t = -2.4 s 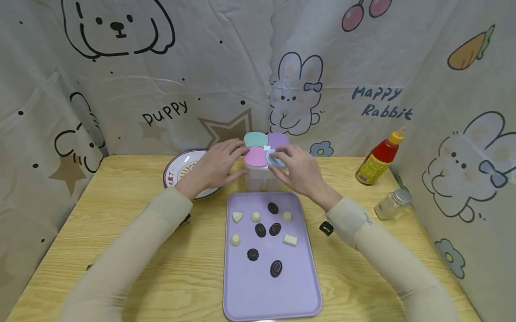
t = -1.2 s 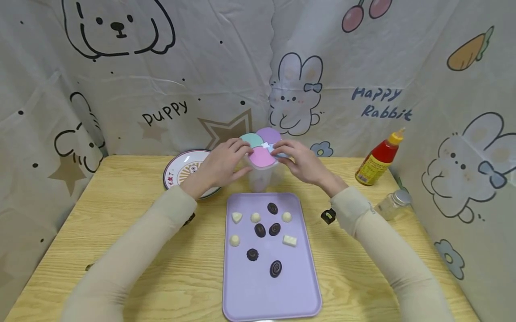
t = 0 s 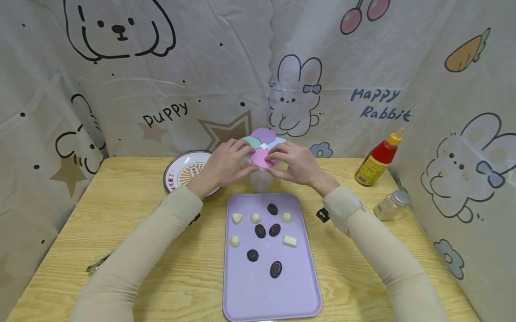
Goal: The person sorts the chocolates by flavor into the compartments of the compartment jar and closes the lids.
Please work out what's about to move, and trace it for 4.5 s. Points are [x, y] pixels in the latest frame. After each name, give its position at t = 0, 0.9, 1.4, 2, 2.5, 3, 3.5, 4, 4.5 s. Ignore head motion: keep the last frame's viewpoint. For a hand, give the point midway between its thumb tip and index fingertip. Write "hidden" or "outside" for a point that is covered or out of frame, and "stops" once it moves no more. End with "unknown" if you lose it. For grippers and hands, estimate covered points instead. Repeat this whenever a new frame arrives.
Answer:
pink flip lid: [261, 158] [262, 154] [265, 145] stops
metal tongs: [98, 264] [98, 264] [98, 264] [98, 264] [98, 264] [155, 231] [155, 230] [165, 228] [190, 227]
left hand: [256, 160] [255, 159] [254, 159] [239, 168] [189, 207] [148, 236] [149, 237] [156, 236] [181, 231]
right hand: [267, 165] [267, 157] [274, 146] [274, 142] stops

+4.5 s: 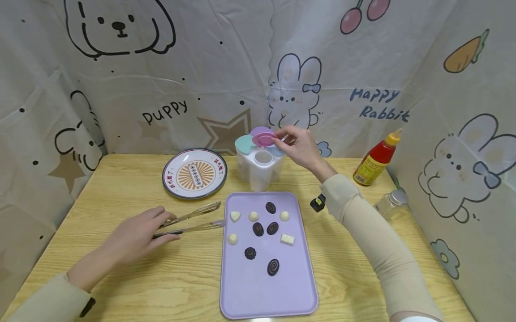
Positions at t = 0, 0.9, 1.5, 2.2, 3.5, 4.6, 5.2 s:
metal tongs: [188, 224] [205, 219] [207, 220] [212, 213] [236, 157] [217, 186] [223, 209]
heart-shaped white chocolate: [235, 216] [235, 216] [237, 217] [241, 208] [264, 151] [258, 182] [258, 182]
left hand: [180, 228] [199, 222] [202, 223] [205, 216] [226, 160] [208, 190] [216, 211]

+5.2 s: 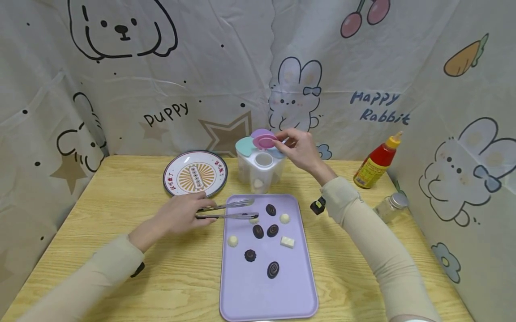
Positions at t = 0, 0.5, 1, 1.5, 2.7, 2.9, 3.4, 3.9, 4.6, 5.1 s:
metal tongs: [223, 211] [225, 216] [226, 217] [225, 216] [229, 179] [231, 167] [234, 159] [228, 162] [204, 209] [203, 233]
round white chocolate: [254, 220] [254, 220] [254, 215] [253, 214] [261, 173] [262, 161] [264, 153] [259, 188] stops
left hand: [217, 213] [219, 218] [220, 219] [218, 218] [220, 184] [222, 173] [225, 163] [220, 167] [196, 211] [193, 232]

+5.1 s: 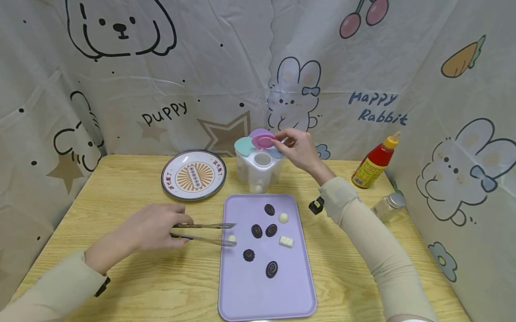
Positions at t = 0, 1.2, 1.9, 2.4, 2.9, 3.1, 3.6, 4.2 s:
metal tongs: [202, 233] [211, 227] [211, 227] [212, 213] [218, 179] [224, 167] [234, 157] [229, 158]
round white chocolate: [231, 239] [238, 228] [240, 228] [242, 212] [249, 175] [254, 164] [263, 153] hidden
left hand: [192, 232] [202, 227] [203, 227] [203, 214] [207, 184] [212, 174] [223, 161] [221, 164]

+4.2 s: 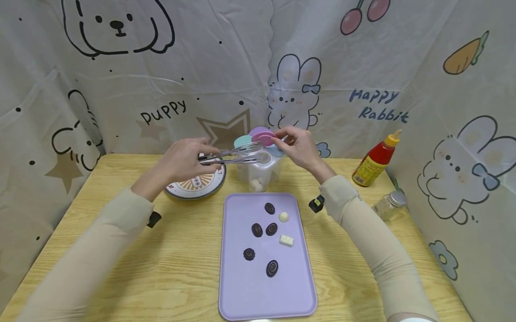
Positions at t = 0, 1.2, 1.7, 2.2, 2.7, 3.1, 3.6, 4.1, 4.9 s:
metal tongs: [228, 157] [252, 225] [258, 232] [261, 235] [262, 236] [258, 234] [258, 236] [258, 231] [234, 167]
rectangular white chocolate: [286, 241] [286, 241] [286, 241] [287, 240] [288, 241] [285, 238] [283, 240] [284, 235] [263, 165]
left hand: [220, 163] [241, 224] [246, 231] [249, 233] [249, 235] [246, 233] [244, 235] [244, 230] [221, 171]

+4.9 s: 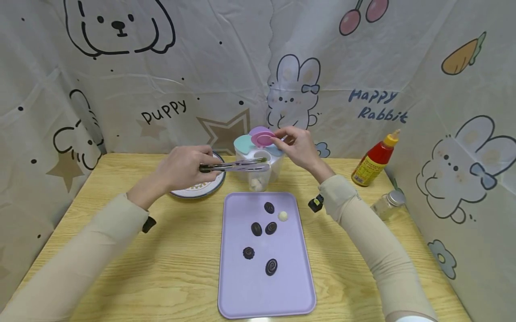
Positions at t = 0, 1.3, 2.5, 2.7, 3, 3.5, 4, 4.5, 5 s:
metal tongs: [234, 166] [229, 169] [257, 211] [261, 210] [262, 209] [265, 211] [271, 209] [267, 209] [247, 192]
round white chocolate: [283, 216] [283, 216] [283, 216] [283, 216] [284, 214] [293, 214] [294, 213] [290, 211] [274, 191]
left hand: [221, 171] [219, 174] [247, 210] [250, 210] [251, 209] [253, 210] [260, 209] [255, 208] [234, 194]

